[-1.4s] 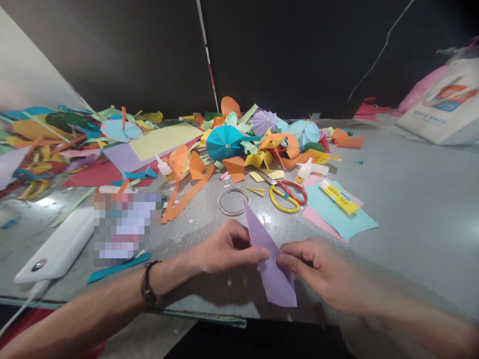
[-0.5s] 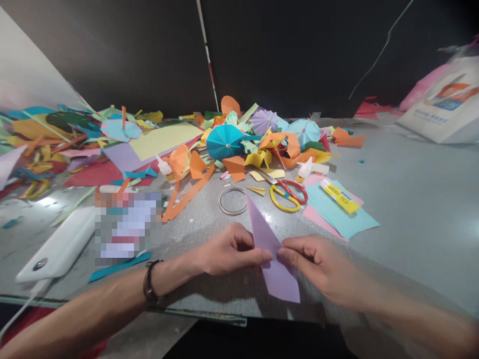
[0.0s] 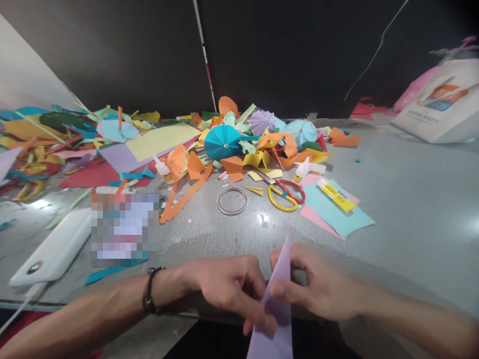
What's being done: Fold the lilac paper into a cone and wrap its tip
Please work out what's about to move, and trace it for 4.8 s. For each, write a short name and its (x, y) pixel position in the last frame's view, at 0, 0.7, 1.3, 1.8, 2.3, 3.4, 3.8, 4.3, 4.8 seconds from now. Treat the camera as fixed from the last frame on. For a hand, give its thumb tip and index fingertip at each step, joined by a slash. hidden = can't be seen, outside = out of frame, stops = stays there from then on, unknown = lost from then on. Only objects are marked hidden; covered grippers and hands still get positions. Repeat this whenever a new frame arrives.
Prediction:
folded lilac paper: (275, 309) (264, 318) (245, 304) (254, 261) (247, 261) (263, 267) (271, 258) (274, 255) (278, 243)
left hand: (273, 334)/(258, 340) (269, 341)/(243, 334) (278, 279)/(241, 283) (271, 237)/(260, 247) (272, 237)/(267, 239) (268, 233)/(258, 249) (272, 243)/(262, 265) (274, 254)/(267, 272) (274, 257)/(256, 272)
right hand: (265, 293)/(283, 297) (275, 251)/(307, 291) (281, 229)/(305, 272) (309, 195)/(308, 247) (307, 200)/(305, 241) (267, 258)/(286, 287) (275, 249)/(297, 280) (279, 246)/(299, 279) (284, 235)/(298, 267)

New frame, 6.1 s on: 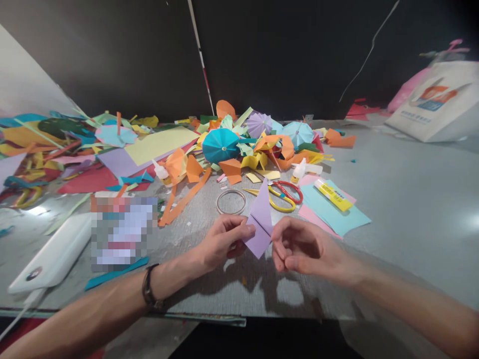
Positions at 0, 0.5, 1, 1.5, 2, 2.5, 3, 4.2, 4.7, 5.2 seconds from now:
folded lilac paper: (260, 223) (261, 225) (262, 225) (262, 226) (262, 227) (262, 229) (283, 211) (236, 208) (236, 206) (274, 234)
left hand: (257, 227)/(243, 244) (259, 230)/(241, 246) (259, 232)/(240, 247) (260, 232)/(242, 248) (260, 233)/(244, 250) (260, 236)/(240, 250) (255, 218)/(234, 248) (267, 230)/(254, 249) (265, 234)/(253, 250) (271, 275)/(255, 288)
right hand: (285, 264)/(276, 244) (293, 262)/(283, 248) (290, 258)/(284, 250) (290, 244)/(283, 248) (289, 249)/(285, 249) (286, 212)/(283, 215) (298, 201)/(300, 206) (267, 243)/(281, 268) (268, 249)/(284, 276) (270, 247)/(271, 250)

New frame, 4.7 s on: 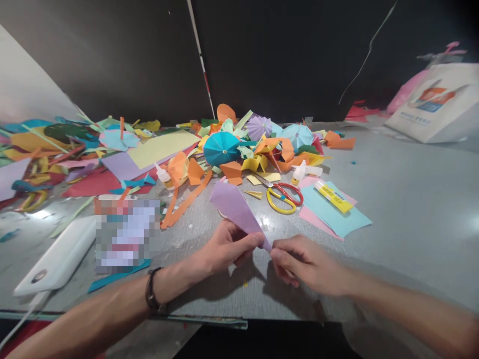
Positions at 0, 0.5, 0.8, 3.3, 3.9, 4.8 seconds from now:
folded lilac paper: (237, 208) (275, 236) (284, 215) (243, 180) (238, 178) (270, 196)
small yellow paper wedge: (254, 194) (254, 194) (254, 194) (254, 194) (260, 201) (267, 224)
left hand: (266, 235)/(255, 252) (272, 276)/(257, 289) (264, 237)/(256, 241) (245, 206)/(245, 214) (246, 207)/(245, 211) (264, 232)/(273, 227)
right hand: (269, 250)/(285, 278) (271, 248)/(272, 252) (282, 221)/(285, 237) unknown

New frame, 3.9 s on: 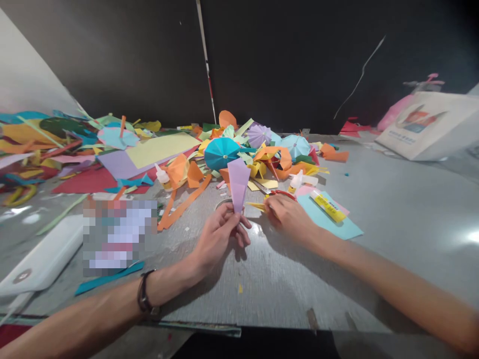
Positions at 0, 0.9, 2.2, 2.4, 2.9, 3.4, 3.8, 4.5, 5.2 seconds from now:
folded lilac paper: (238, 183) (268, 202) (282, 207) (285, 206) (284, 207) (288, 209) (287, 209) (286, 211) (250, 192)
small yellow paper wedge: (258, 206) (265, 229) hidden hidden hidden hidden hidden hidden hidden
left hand: (245, 212)/(244, 216) (262, 238)/(270, 233) (270, 241)/(272, 242) (267, 238)/(270, 251) (269, 248)/(266, 260) (268, 244)/(272, 264) (270, 251)/(263, 262) (269, 258)/(260, 271) (258, 225)/(253, 226)
right hand: (268, 209)/(262, 211) (282, 233)/(267, 224) (267, 224)/(269, 230) (268, 219)/(275, 232) (268, 224)/(272, 234) (265, 232)/(269, 253) (263, 232)/(270, 253) (264, 234)/(272, 256) (277, 213)/(277, 206)

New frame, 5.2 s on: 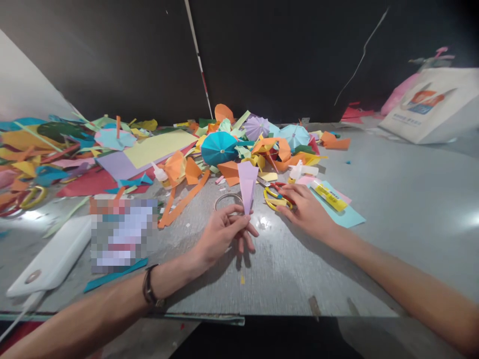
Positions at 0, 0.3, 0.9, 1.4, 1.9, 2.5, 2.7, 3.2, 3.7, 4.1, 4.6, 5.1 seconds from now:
folded lilac paper: (248, 185) (250, 185) (277, 194) (270, 191) (279, 192) (274, 197) (274, 198) (274, 198) (274, 198) (274, 198) (276, 196) (281, 193)
left hand: (257, 217)/(253, 219) (256, 217)/(252, 220) (263, 236)/(268, 234) (266, 234)/(266, 238) (269, 236)/(270, 246) (272, 238)/(273, 251) (271, 239)/(274, 252) (270, 240)/(272, 253) (271, 244)/(272, 253) (271, 244)/(273, 254) (264, 244)/(272, 258) (264, 243)/(267, 256)
right hand: (277, 205)/(277, 198) (280, 205)/(278, 207) (281, 226)/(268, 227) (280, 225)/(267, 226) (263, 224)/(265, 231) (260, 231)/(267, 239) (260, 232)/(267, 238) (262, 231)/(270, 237) (261, 230)/(269, 238) (261, 232)/(268, 238) (266, 231)/(272, 239) (267, 229)/(274, 237)

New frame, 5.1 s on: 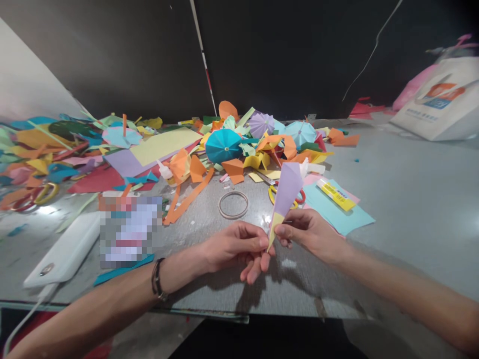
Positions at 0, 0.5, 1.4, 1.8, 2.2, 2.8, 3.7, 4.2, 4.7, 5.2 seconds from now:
left hand: (269, 243)/(272, 256) (269, 239)/(268, 254) (278, 240)/(271, 257) (275, 242)/(273, 253) (271, 237)/(277, 251) (268, 243)/(272, 255) (268, 235)/(278, 251) (275, 250)/(271, 261) (270, 243)/(269, 256) (268, 243)/(270, 256)

